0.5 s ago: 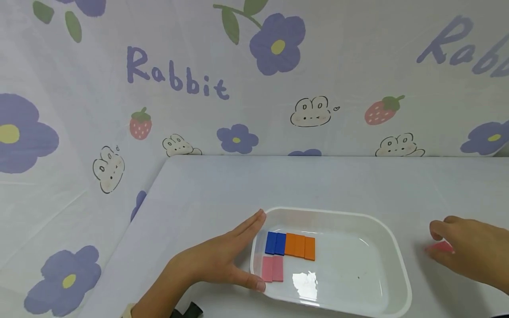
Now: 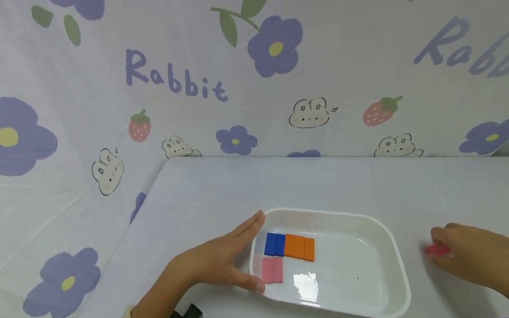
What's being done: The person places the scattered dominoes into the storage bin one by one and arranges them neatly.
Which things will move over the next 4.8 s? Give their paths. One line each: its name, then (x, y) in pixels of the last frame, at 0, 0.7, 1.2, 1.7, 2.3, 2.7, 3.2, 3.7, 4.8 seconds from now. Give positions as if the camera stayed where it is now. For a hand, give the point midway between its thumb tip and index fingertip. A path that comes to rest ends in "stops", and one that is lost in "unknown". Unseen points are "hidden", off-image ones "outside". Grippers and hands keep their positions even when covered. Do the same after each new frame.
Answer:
pink domino: (437, 250) (436, 248) (436, 244) (434, 242) (429, 238) (421, 233) (407, 228) (392, 225) (356, 233)
right hand: (422, 246) (422, 242) (421, 238) (419, 239) (414, 234) (408, 229) (388, 223) (379, 226) (349, 234)

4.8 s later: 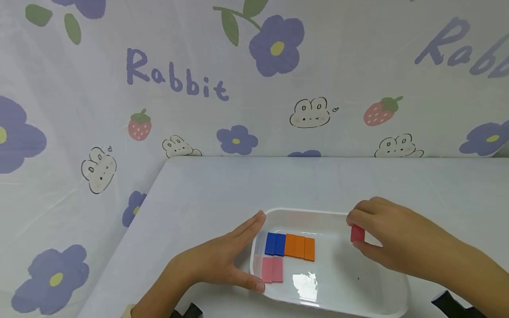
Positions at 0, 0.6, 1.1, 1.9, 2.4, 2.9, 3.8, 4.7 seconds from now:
pink domino: (358, 233) (346, 237) (336, 241) (317, 252) (306, 262) (297, 274) (291, 279) hidden
right hand: (351, 233) (341, 236) (332, 240) (309, 246) (300, 250) (293, 258) (286, 263) (285, 260)

